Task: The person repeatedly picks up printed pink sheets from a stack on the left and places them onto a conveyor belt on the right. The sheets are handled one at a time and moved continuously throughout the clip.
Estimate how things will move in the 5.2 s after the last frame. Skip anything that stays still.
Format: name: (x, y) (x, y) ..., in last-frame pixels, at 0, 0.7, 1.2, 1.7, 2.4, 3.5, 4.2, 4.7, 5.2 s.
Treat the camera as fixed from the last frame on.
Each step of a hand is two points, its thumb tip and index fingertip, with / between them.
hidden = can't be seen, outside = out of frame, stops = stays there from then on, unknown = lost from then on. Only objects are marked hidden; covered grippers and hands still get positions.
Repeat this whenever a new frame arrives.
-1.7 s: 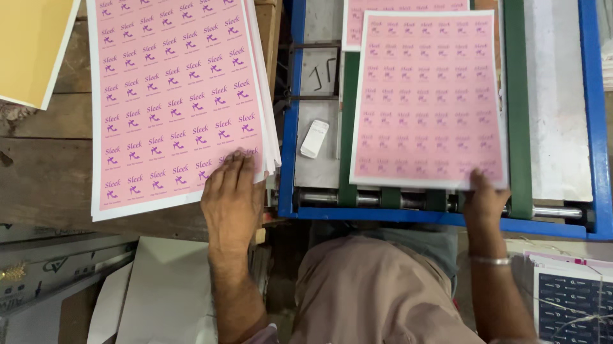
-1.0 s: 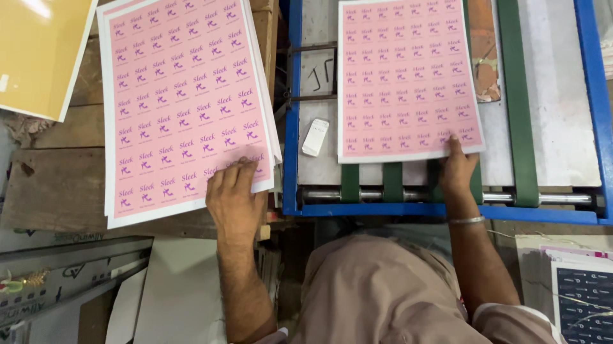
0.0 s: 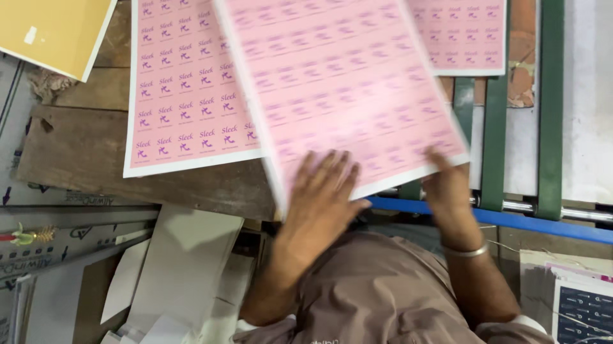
pink printed sheet: (343, 86) (435, 109) (436, 67) (434, 37) (434, 37) hidden hidden hidden hidden
pink printed sheet: (182, 81) (182, 81) (182, 81) (230, 76) (453, 71) (453, 16) (453, 16) (453, 16) hidden
pink printed sheet: hidden hidden hidden (139, 89) (139, 89) (199, 68) (396, 72) (435, 117) (432, 83)
left hand: (368, 204)/(355, 164) (275, 161)/(270, 140) (275, 165)/(267, 146) (277, 165)/(281, 134) (275, 155)/(267, 132) (227, 156)/(228, 136) (302, 170)/(280, 137) (274, 158)/(264, 133) (274, 163)/(267, 142)
right hand: (430, 151)/(435, 132) (482, 190)/(492, 187) (477, 137)/(481, 136) (415, 165)/(404, 149) (504, 152)/(520, 151) (472, 150)/(470, 145) (466, 136)/(478, 123) (482, 204)/(488, 197) (472, 154)/(480, 150)

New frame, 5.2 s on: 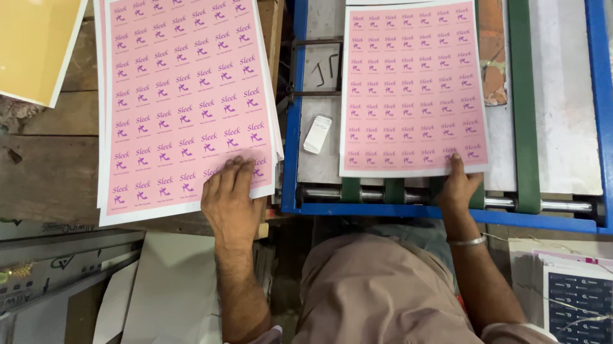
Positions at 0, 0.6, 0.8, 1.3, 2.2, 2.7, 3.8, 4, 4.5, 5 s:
pink printed sheet: (412, 88) (411, 43) (411, 43) (411, 43) hidden hidden hidden hidden hidden hidden
pink printed sheet: (185, 100) (185, 103) (262, 115) (428, 81) (411, 76) (411, 25) (411, 25) (411, 25) hidden hidden
pink printed sheet: hidden (113, 122) (113, 122) (113, 122) (113, 122) (173, 98) (419, 115) (412, 105) (412, 66) (413, 29)
pink printed sheet: hidden hidden hidden hidden hidden (181, 92) (181, 92) (181, 92) (181, 92) (248, 109)
left hand: (259, 180)/(250, 159) (246, 182)/(244, 155) (369, 214)/(359, 170) (263, 164)/(250, 139) (259, 180)/(253, 155) (210, 163)/(212, 139) (257, 173)/(253, 152) (257, 171)/(253, 153) (256, 183)/(251, 158) (341, 195)/(335, 164)
right hand: (456, 153)/(464, 148) (412, 171)/(405, 158) (368, 187)/(354, 167) (482, 149)/(496, 139) (454, 147)/(462, 146) (412, 165)/(404, 154) (472, 194)/(477, 186) (464, 183)/(468, 177) (455, 146)/(449, 144) (374, 191)/(360, 167)

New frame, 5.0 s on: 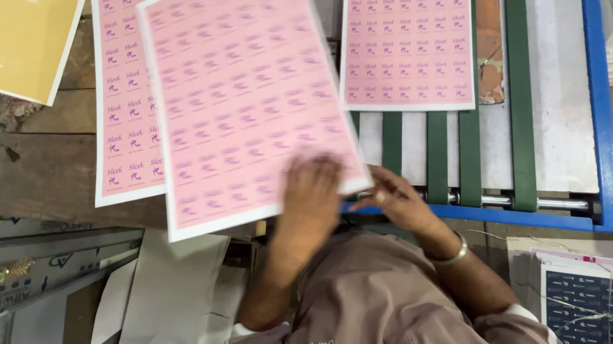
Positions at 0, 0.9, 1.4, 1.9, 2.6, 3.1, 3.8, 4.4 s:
pink printed sheet: (249, 107) (423, 120) (422, 87) (428, 52) hidden hidden hidden hidden
pink printed sheet: (125, 105) (125, 105) (125, 105) (185, 80) (429, 77) (419, 113) (417, 59) (425, 30)
pink printed sheet: hidden hidden hidden (192, 80) (192, 80) (192, 80) (192, 80) (284, 91)
left hand: (341, 193)/(335, 162) (258, 169)/(251, 151) (258, 177)/(256, 154) (212, 153)/(207, 139) (284, 153)/(261, 129) (260, 167)/(258, 148) (259, 185)/(254, 155) (369, 203)/(358, 163)
right hand: (375, 190)/(360, 166) (482, 199)/(491, 186) (472, 143)/(479, 140) (439, 165)/(435, 155) (496, 141)/(506, 127) (480, 193)/(486, 183) (469, 136)/(466, 132) (389, 161)/(380, 144)

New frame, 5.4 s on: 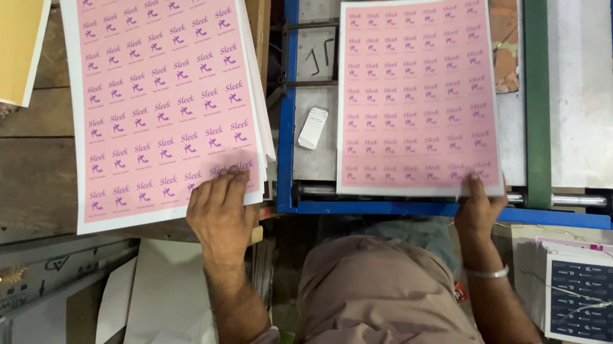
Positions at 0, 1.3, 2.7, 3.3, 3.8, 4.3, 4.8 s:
pink printed sheet: (419, 97) (462, 30) hidden hidden hidden hidden hidden
pink printed sheet: (163, 100) (357, 94) (429, 51) (429, 51) (429, 51) hidden hidden
pink printed sheet: hidden (165, 99) (155, 105) (330, 92) (423, 116) (417, 85) (407, 40)
left hand: (245, 189)/(244, 169) (294, 203)/(276, 171) (199, 186)/(196, 164) (324, 218)/(305, 183) (248, 176)/(243, 160) (248, 189)/(245, 165) (214, 177)/(216, 162)
right hand: (475, 176)/(486, 168) (458, 142)/(464, 123) (455, 159)/(453, 150) (426, 152)/(426, 141) (479, 201)/(485, 194) (467, 162)/(477, 157) (451, 153)/(447, 145)

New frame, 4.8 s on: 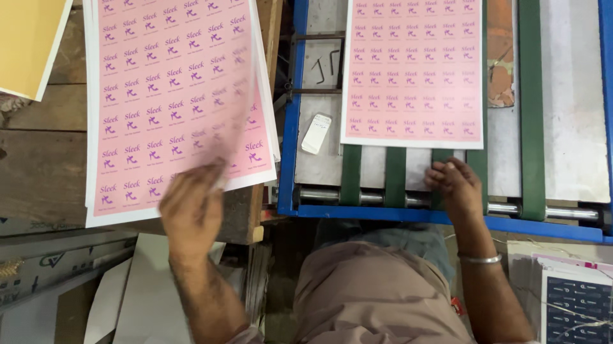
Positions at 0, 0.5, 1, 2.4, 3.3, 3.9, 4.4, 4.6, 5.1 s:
pink printed sheet: (170, 100) (266, 113) (438, 96) (400, 29) (400, 29) hidden hidden hidden hidden
pink printed sheet: (253, 148) (253, 148) (253, 148) (187, 107) (428, 114) (417, 80) (411, 47) stops
pink printed sheet: hidden hidden hidden (181, 102) (181, 102) (181, 102) (167, 108) (239, 112) (398, 89)
left hand: (220, 178)/(223, 164) (364, 226)/(350, 189) (253, 183)/(251, 160) (247, 188)/(239, 164) (255, 180)/(248, 163) (248, 191)/(249, 166) (206, 183)/(204, 163) (324, 201)/(321, 167) (264, 190)/(257, 160)
right hand: (450, 162)/(446, 155) (388, 171)/(376, 162) (501, 174)/(509, 167) (413, 178)/(403, 162) (485, 195)/(493, 190) (469, 148)/(481, 153) (441, 162)/(437, 152) (384, 200)/(367, 177) (477, 148)/(482, 136)

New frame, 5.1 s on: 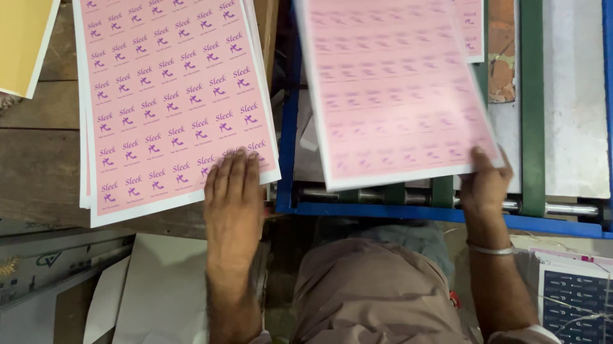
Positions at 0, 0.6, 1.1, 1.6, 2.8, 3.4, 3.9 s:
pink printed sheet: (397, 86) (415, 109) (415, 67) (415, 35) (415, 35) hidden hidden
pink printed sheet: (172, 100) (172, 100) (172, 100) (254, 100) (416, 98) (396, 49) (396, 49)
pink printed sheet: hidden hidden hidden (119, 113) (119, 113) (163, 107) (304, 92)
left hand: (262, 188)/(255, 157) (252, 185)/(245, 161) (254, 199)/(247, 168) (335, 200)/(336, 168) (250, 180)/(243, 158) (226, 175)/(214, 148) (329, 209)/(309, 168)
right hand: (477, 146)/(481, 133) (474, 191)/(478, 182) (463, 142)/(463, 135) (378, 202)/(358, 178) (457, 176)/(468, 169) (425, 159)/(419, 150) (400, 155)/(406, 133)

